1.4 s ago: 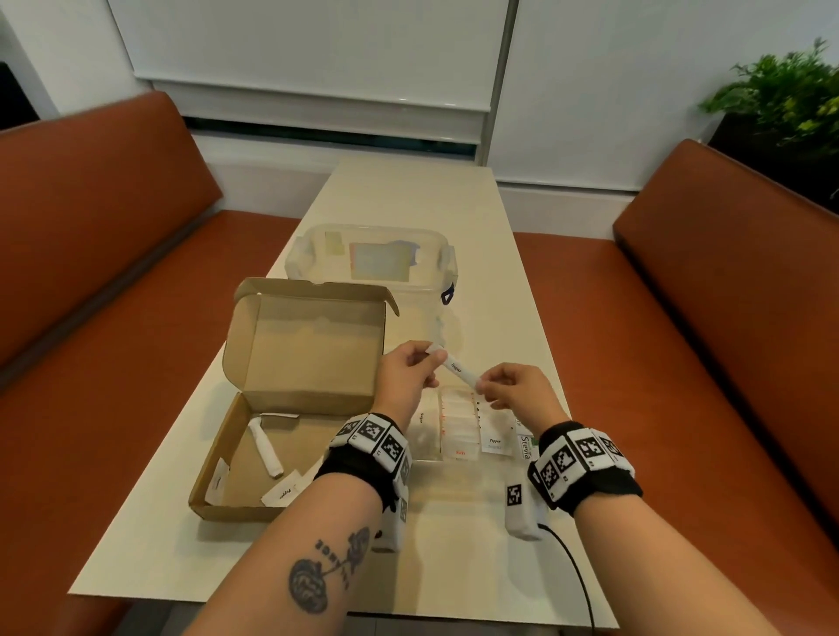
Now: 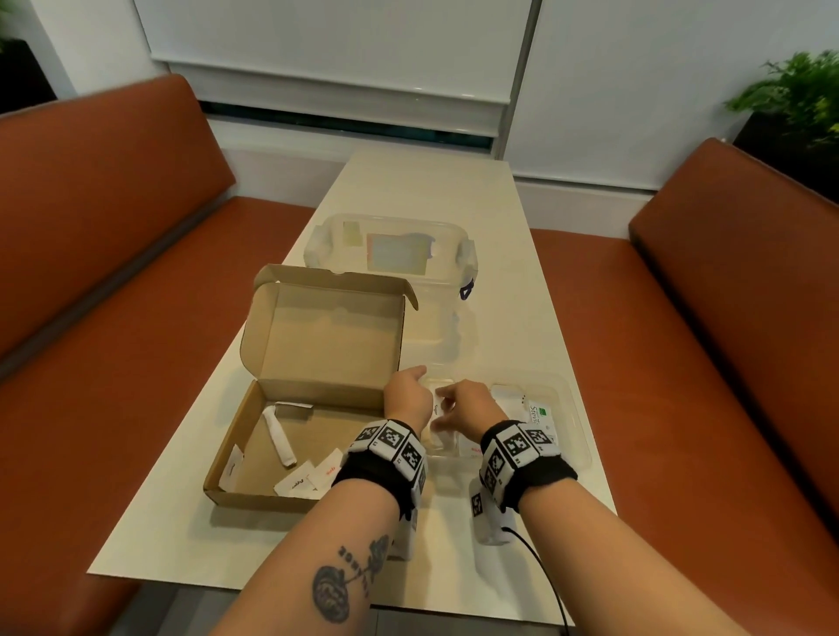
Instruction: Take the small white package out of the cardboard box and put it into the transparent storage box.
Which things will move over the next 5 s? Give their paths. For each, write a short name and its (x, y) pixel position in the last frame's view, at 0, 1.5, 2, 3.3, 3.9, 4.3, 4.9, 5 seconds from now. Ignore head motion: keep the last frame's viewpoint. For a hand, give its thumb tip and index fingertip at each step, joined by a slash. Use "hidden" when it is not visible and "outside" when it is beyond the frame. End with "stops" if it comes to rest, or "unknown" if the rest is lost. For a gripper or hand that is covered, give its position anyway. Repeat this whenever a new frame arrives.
bunch of small white packets: (308, 479) (306, 478) (316, 479) (225, 414) (236, 412) (232, 421) stops
small white packet: hidden hidden hidden (298, 468) (262, 385) hidden hidden hidden
left hand: (408, 396)/(421, 367) (236, 425)/(256, 420) (236, 432)/(244, 429) (226, 397)/(226, 381) (241, 389)/(246, 382) (235, 403)/(238, 392) stops
right hand: (432, 427)/(439, 400) (325, 485)/(322, 464) (328, 492)/(329, 466) (304, 478)/(303, 455) (242, 398)/(256, 378) (270, 424)/(274, 412) (271, 432)/(284, 410) (265, 433)/(277, 432)

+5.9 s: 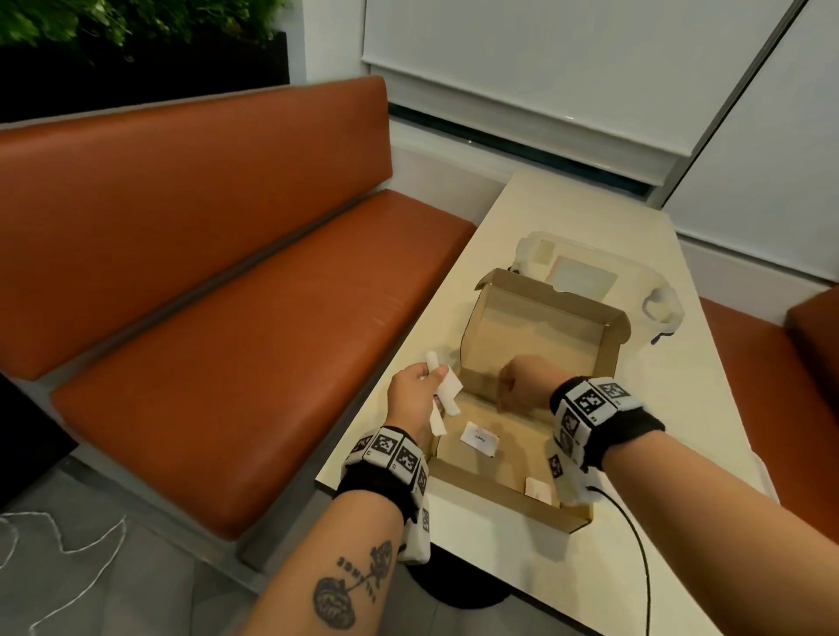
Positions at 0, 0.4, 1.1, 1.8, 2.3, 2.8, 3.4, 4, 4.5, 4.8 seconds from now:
bunch of small white packets: (444, 392) (444, 404) (447, 382) (461, 391) (460, 390) (460, 389) (436, 387) (435, 396) (460, 369) (564, 391)
small white labelled packet: (480, 439) (474, 436) (468, 367) hidden hidden hidden hidden hidden hidden hidden
small white square packet: (539, 490) hidden hidden hidden hidden (530, 479) (449, 380) (477, 394) (502, 405) (613, 414)
left hand: (443, 369)/(448, 379) (445, 382)/(449, 392) (439, 356)/(451, 353) (455, 375)/(464, 365) (451, 373)/(460, 363) (452, 375)/(461, 364) (435, 369)/(444, 366) (431, 383)/(441, 379) (452, 351)/(464, 341) (557, 372)/(576, 369)
right hand: (501, 403)/(503, 395) (476, 446)/(483, 423) (475, 368)/(477, 365) (528, 488)/(532, 458) (526, 474)/(527, 455) (533, 492)/(531, 456) (455, 382)/(460, 371) (441, 461)/(448, 441) (493, 403)/(503, 396) (608, 422)/(602, 414)

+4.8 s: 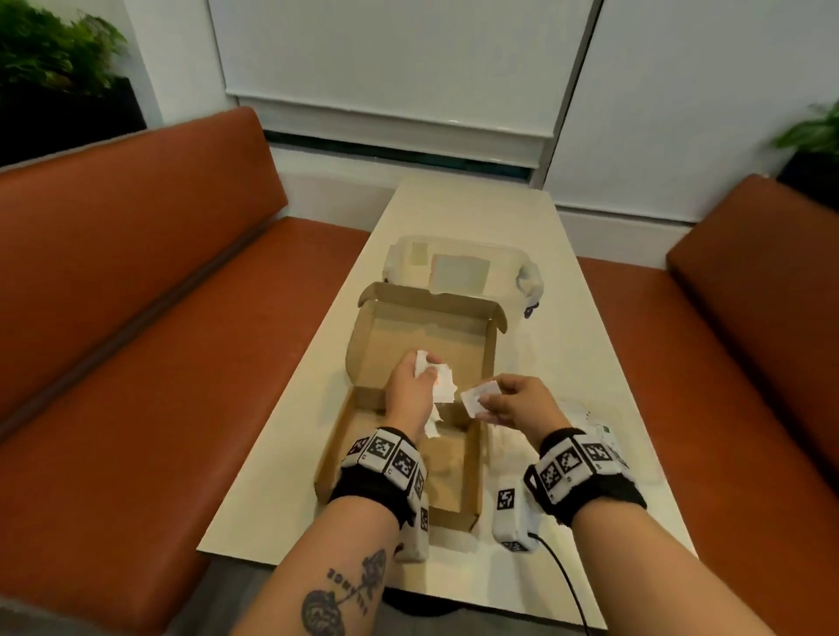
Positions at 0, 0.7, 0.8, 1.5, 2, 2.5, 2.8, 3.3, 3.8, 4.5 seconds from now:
bunch of small white packets: (438, 387) (528, 409) (526, 408) (489, 377) (532, 389) (539, 417) stops
small white square packet: (480, 399) (581, 429) (560, 447) (468, 462) (578, 403) (591, 448) (581, 451) hidden hidden hidden
left hand: (430, 371)/(444, 364) (520, 394)/(542, 392) (519, 391)/(539, 390) (483, 362)/(504, 356) (524, 375)/(543, 369) (531, 398)/(545, 391) (527, 395)/(541, 388) (525, 397)/(537, 391) (526, 398)/(539, 391) (545, 413)/(551, 387)
right hand: (485, 405)/(482, 398) (584, 430)/(587, 420) (562, 453)/(565, 445) (466, 474)/(463, 482) (574, 418)/(581, 415) (591, 436)/(584, 438) (584, 445)/(580, 443) (582, 451)/(578, 445) (575, 453)/(585, 446) (556, 408)/(563, 407)

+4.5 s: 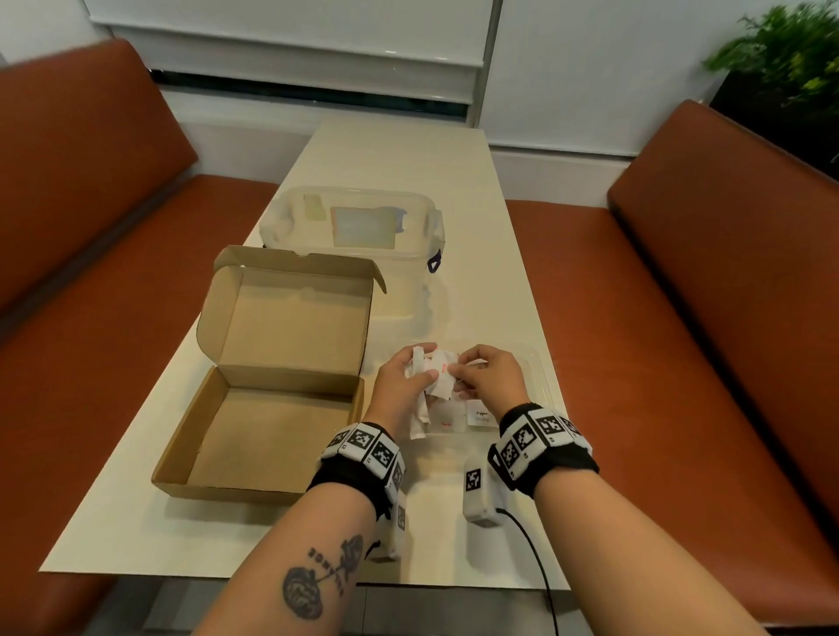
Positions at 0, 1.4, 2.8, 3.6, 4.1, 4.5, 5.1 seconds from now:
small white packet: (443, 378) (444, 409) hidden hidden hidden hidden hidden
small white pepper packet: hidden hidden (446, 360) (483, 406) (480, 410) hidden hidden
small white packet: hidden hidden hidden hidden hidden (440, 378) (455, 386)
left hand: (437, 375)/(441, 347) (417, 361)/(417, 334) (432, 365)/(437, 346) (425, 361)/(434, 346) (426, 359)/(435, 346) (426, 361)/(436, 343) (412, 356)/(426, 343)
right hand: (451, 368)/(458, 367) (444, 414)/(446, 412) (463, 358)/(469, 365) (482, 403)/(493, 405) (481, 417)/(493, 407) (449, 376)/(451, 375) (474, 385)/(474, 382)

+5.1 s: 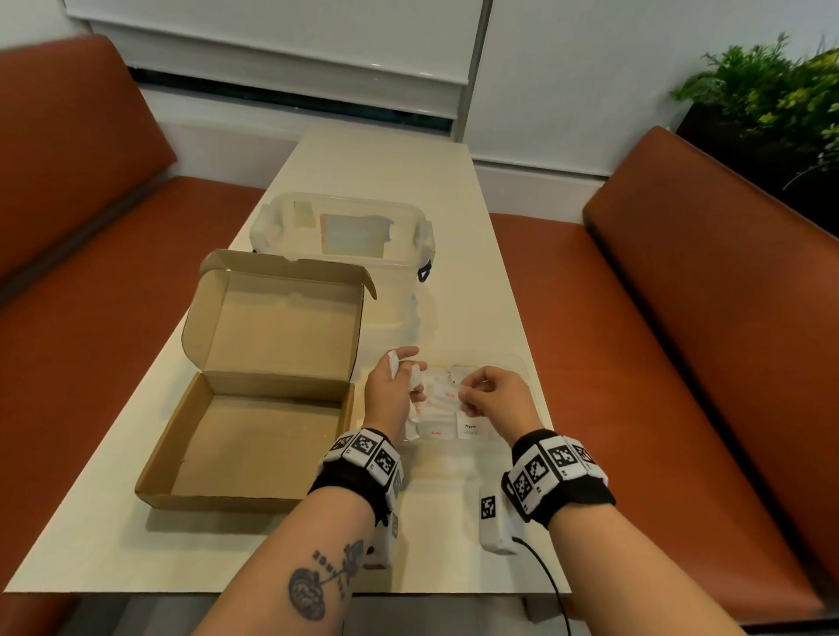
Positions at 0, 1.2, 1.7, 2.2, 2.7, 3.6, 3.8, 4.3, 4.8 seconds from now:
bunch of small white packets: (409, 386) (411, 387) (409, 392) (424, 367) (408, 400) (407, 390) (405, 379) (396, 386) (379, 390)
small white packet: (446, 393) (435, 415) hidden hidden hidden hidden hidden hidden hidden
small white pepper packet: hidden hidden (430, 385) (451, 370) (474, 397) hidden hidden hidden hidden
white stick packet: hidden hidden hidden hidden hidden hidden hidden (403, 357) (418, 383)
left hand: (402, 364)/(417, 351) (418, 362)/(421, 350) (423, 361)/(424, 347) (449, 363)/(449, 363) (402, 349)/(416, 352) (394, 339)/(418, 336) (390, 323)/(414, 316) (395, 329)/(413, 336) (369, 323)/(376, 320)
right hand: (463, 392)/(464, 389) (430, 399)/(444, 406) (440, 381)/(444, 379) (455, 356)/(463, 347) (486, 390)/(477, 393) (435, 369)/(445, 385) (403, 380)/(412, 379) (411, 363)/(420, 362) (417, 374)/(426, 374)

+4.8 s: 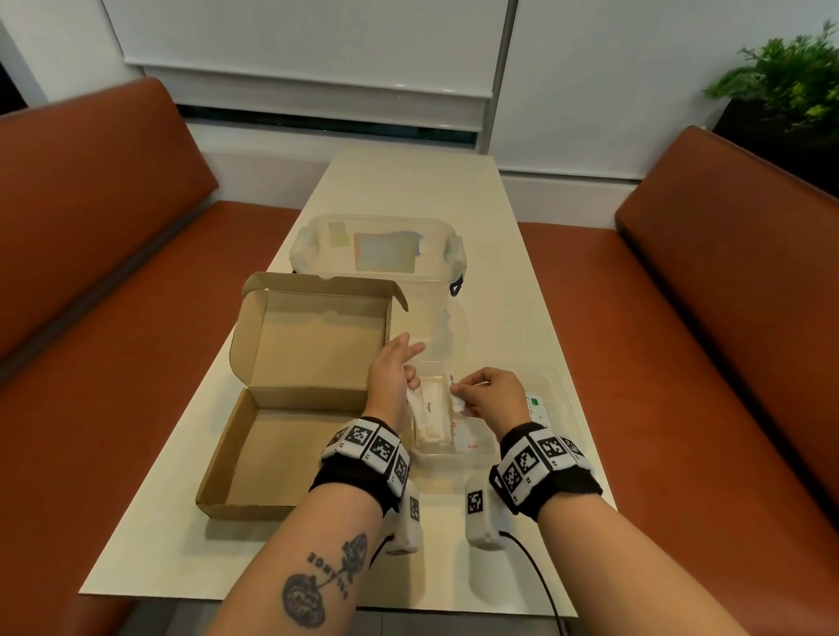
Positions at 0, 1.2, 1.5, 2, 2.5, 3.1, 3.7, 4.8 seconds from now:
shallow transparent storage tray: (489, 416) (489, 416) (489, 416) (489, 416) (489, 416) (483, 415) (501, 418) (518, 419)
white stick packet: hidden (437, 374) (440, 372) (441, 402) (435, 402) hidden hidden hidden
left hand: (404, 338)/(411, 335) (424, 339)/(410, 328) (421, 354)/(414, 337) (412, 343)/(421, 330) (403, 334)/(412, 330) (415, 336)/(419, 331) (425, 400)/(427, 363) (266, 351)/(261, 327)
right hand: (452, 388)/(462, 388) (438, 383)/(447, 384) (439, 379)/(453, 378) (449, 399)/(458, 404) (434, 405)/(444, 415) (556, 410)/(559, 379) (581, 422)/(580, 378) (389, 406)/(398, 380)

